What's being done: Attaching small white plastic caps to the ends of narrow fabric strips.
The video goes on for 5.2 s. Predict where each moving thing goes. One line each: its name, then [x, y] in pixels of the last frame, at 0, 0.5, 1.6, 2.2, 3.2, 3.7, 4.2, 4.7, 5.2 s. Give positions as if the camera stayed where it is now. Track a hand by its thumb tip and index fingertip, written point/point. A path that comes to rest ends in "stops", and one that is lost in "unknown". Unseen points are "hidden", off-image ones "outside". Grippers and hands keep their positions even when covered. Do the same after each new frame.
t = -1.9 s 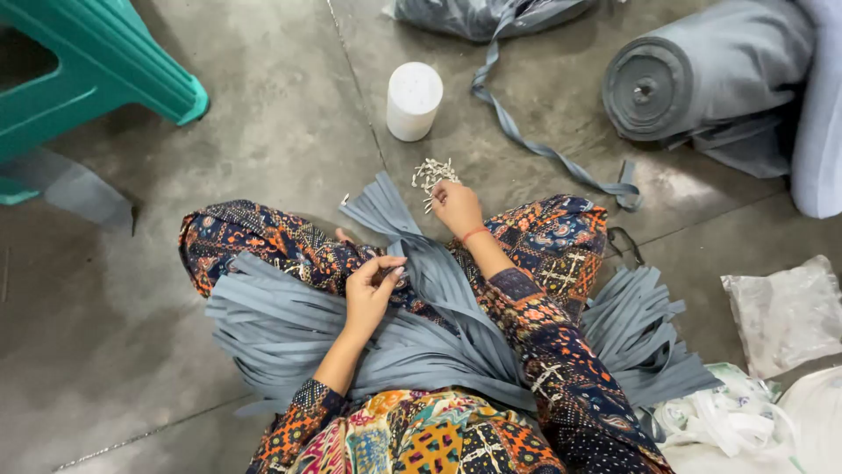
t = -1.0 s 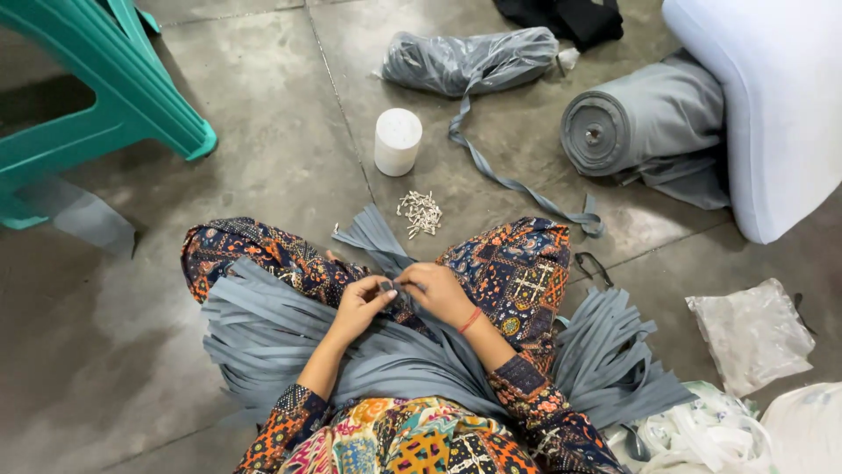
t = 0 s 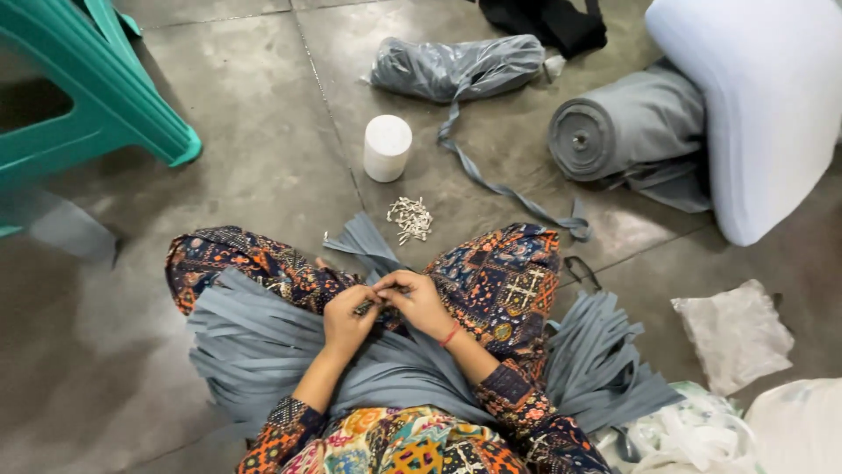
grey fabric zipper strip: [379, 302] [390, 296] [388, 295] [392, 294] [387, 284] stops
left hand: [376, 304]/[374, 298] [377, 294]/[377, 288] [379, 295]/[379, 291] [381, 295]/[381, 288] [372, 287]/[374, 277] stops
right hand: [383, 294]/[378, 290] [391, 289]/[386, 282] [393, 292]/[385, 285] [391, 289]/[395, 280] [414, 321]/[404, 294] [388, 282]/[382, 258] [380, 290]/[381, 286] stops

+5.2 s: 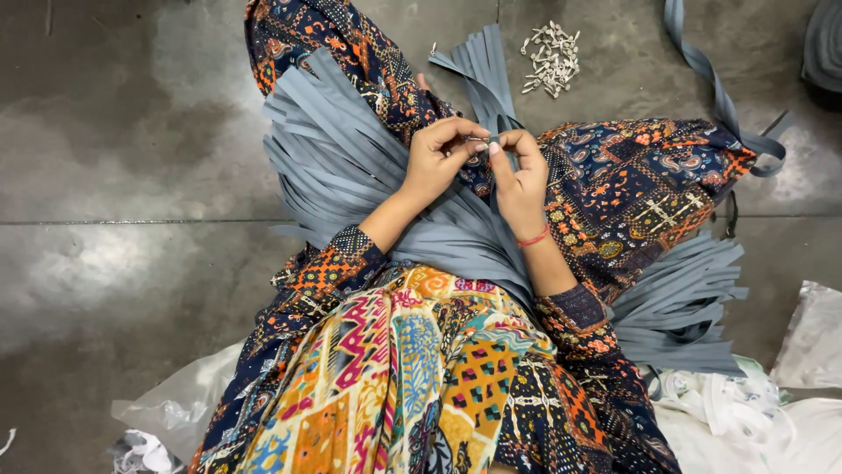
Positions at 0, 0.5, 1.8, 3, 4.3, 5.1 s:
grey fabric zipper strip: [495, 142] [493, 134] [484, 156] [470, 140] hidden hidden
grey fabric zipper strip: hidden hidden hidden hidden [482, 150] [473, 111]
left hand: [481, 145]/[482, 134] [478, 144]/[482, 132] [474, 151]/[474, 140] [428, 99]/[424, 100] [464, 175]/[461, 192] [442, 71]/[454, 62]
right hand: [493, 147]/[494, 148] [494, 148]/[495, 149] [492, 150]/[491, 153] [508, 169]/[501, 185] [483, 155]/[491, 149] [506, 175]/[502, 169]

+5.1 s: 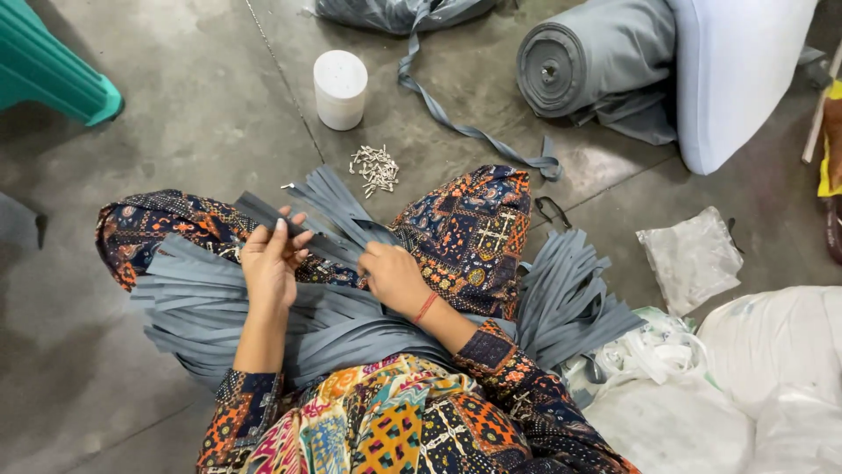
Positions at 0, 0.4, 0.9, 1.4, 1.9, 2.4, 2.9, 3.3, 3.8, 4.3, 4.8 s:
grey fabric zipper strip: [318, 240] [334, 239] [341, 249] [337, 249] [351, 257] [353, 260] [349, 261] [343, 257] [351, 258] [357, 256] [360, 251]
small white cap: hidden hidden hidden hidden hidden hidden hidden [374, 209] [352, 248] [356, 242] [360, 236]
left hand: [278, 222]/[287, 212] [334, 248]/[340, 257] [332, 246]/[337, 246] [329, 240]/[332, 246] [344, 254]/[349, 244] [351, 264]/[345, 257] [351, 265]/[346, 263] [346, 261]/[343, 253] [351, 264]/[349, 259] [355, 263]/[350, 254] [352, 252]/[347, 246]
right hand: [369, 275]/[363, 272] [340, 242]/[340, 226] [342, 246]/[348, 239] [339, 260]/[345, 255] [375, 189]/[377, 184] [391, 198]/[400, 193] [394, 199]/[399, 197] [370, 209]/[369, 204] [360, 251]/[352, 245] [366, 259]/[355, 250] [361, 245]/[356, 241]

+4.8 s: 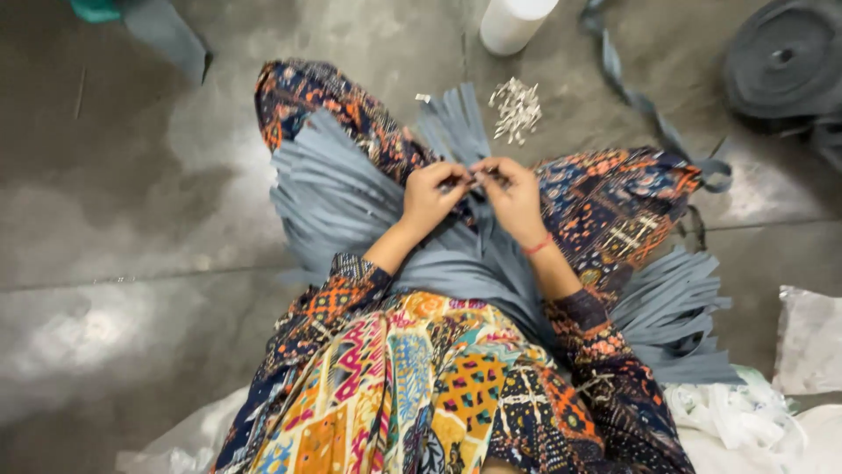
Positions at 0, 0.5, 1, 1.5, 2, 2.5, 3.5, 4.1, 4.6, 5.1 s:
small white cap: [483, 169] [489, 164] [478, 171] [480, 172] [471, 178] [468, 169] [469, 172] stops
right hand: [479, 179]/[475, 172] [489, 170]/[492, 159] [485, 175]/[481, 169] [481, 174]/[482, 166] [479, 169]/[480, 159] [468, 195]/[475, 177] [477, 178]/[479, 180] stops

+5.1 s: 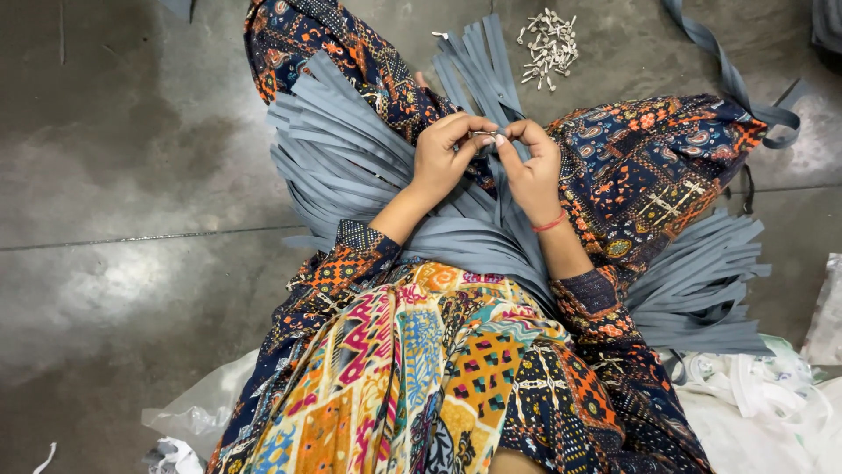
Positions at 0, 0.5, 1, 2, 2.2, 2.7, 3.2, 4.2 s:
grey fabric zipper strip: [501, 133] [502, 134] [507, 121] [514, 126] [496, 134] [481, 73] hidden hidden
grey fabric zipper strip: hidden hidden hidden hidden hidden hidden [459, 187] [497, 117]
small white cap: [487, 134] [491, 140] [498, 139] [501, 149] [515, 155] hidden hidden hidden
left hand: [489, 137]/[490, 125] [489, 142]/[492, 128] [492, 140]/[500, 120] [491, 146]/[492, 146] [467, 111]/[465, 110] [432, 62]/[419, 27] [451, 170]/[453, 186] [492, 136]/[476, 144]
right hand: [501, 137]/[504, 138] [500, 138]/[504, 138] [506, 137]/[516, 128] [505, 150]/[507, 170] [517, 160]/[525, 182] [501, 148]/[507, 130] [456, 175]/[467, 164] [505, 119]/[513, 99]

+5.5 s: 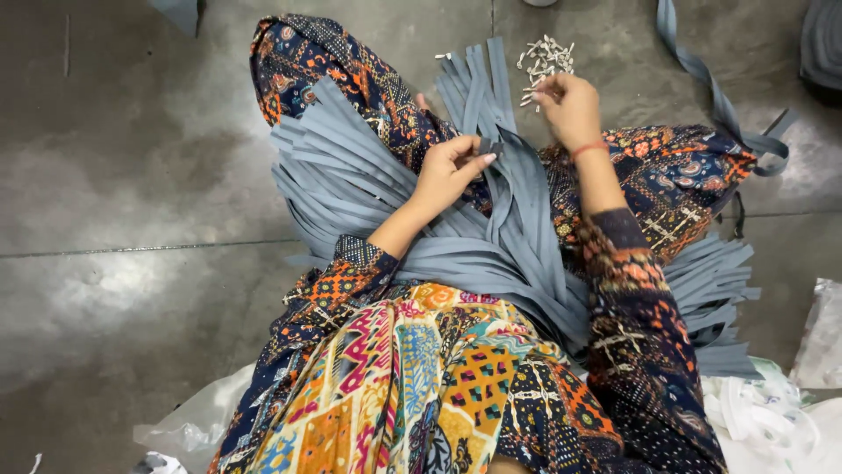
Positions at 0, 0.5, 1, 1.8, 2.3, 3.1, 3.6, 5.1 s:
grey fabric zipper strip: [492, 150] [484, 164] [490, 161] [499, 170] [503, 176] [505, 165] [506, 158] [507, 151]
small white cap: hidden hidden [555, 111] [506, 162] [508, 158] [510, 151] stops
left hand: [491, 158]/[488, 156] [485, 173]/[470, 170] [489, 172]/[478, 171] [498, 182]/[494, 179] [499, 185]/[495, 176] [495, 168]/[492, 165] [500, 157]/[497, 149] [502, 152]/[500, 138]
right hand: [532, 95]/[536, 90] [545, 117]/[553, 121] [551, 114]/[554, 107] [514, 163]/[510, 155] [506, 184]/[502, 169] [509, 152]/[509, 142] [515, 142]/[517, 133] [513, 146]/[518, 134]

